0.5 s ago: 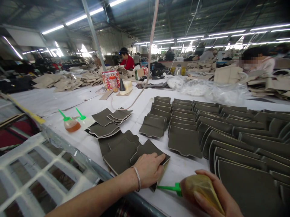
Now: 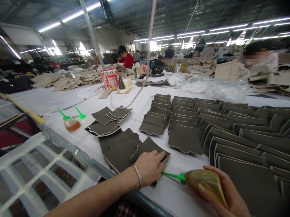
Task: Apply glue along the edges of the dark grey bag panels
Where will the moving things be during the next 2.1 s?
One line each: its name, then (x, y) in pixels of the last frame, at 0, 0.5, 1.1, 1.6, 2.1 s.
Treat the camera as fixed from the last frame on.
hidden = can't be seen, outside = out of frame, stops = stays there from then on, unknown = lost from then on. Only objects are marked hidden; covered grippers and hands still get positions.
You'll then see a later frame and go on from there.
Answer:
amber glue bottle with green nozzle: hidden hidden (205, 176) (210, 172) (208, 172)

